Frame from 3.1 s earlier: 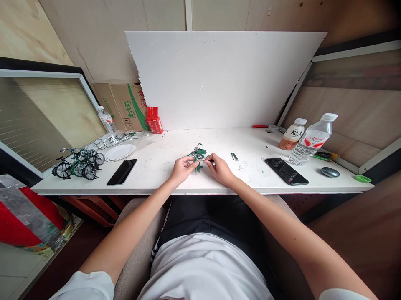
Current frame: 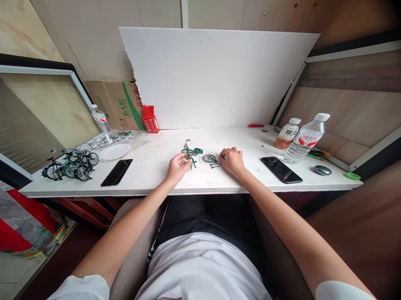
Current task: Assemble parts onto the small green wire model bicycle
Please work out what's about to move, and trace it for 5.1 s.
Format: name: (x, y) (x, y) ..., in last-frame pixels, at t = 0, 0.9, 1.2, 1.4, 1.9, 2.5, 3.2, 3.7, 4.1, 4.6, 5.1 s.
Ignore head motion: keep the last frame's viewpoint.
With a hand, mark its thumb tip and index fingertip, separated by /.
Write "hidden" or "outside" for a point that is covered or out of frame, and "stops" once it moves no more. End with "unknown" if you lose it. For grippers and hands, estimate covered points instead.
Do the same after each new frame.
right hand: (220, 156)/(221, 159) (224, 155)/(222, 150) (209, 157)/(205, 156) (199, 157)/(194, 155) (194, 155)/(194, 156) (196, 151)/(195, 152) (194, 155)/(192, 159) (193, 157)/(193, 162) (194, 156)/(193, 161) (194, 155)/(193, 161) (204, 147)/(198, 155)

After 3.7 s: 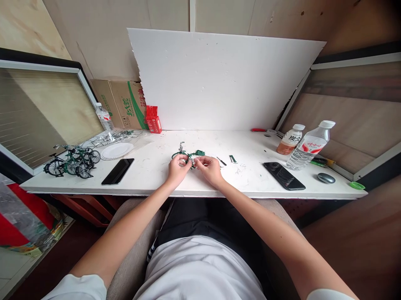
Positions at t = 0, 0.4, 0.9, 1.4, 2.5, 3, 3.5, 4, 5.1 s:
small spoked model wheel: hidden hidden hidden hidden (211, 160) (205, 159) (194, 153) (199, 154) (207, 164)
right hand: (195, 159)/(194, 164) (195, 158)/(194, 163) (196, 157)/(194, 163) (207, 150)/(200, 158) (213, 161)/(213, 163) (203, 161)/(201, 157) (194, 155)/(191, 153) (202, 152)/(197, 151) (202, 162)/(202, 161)

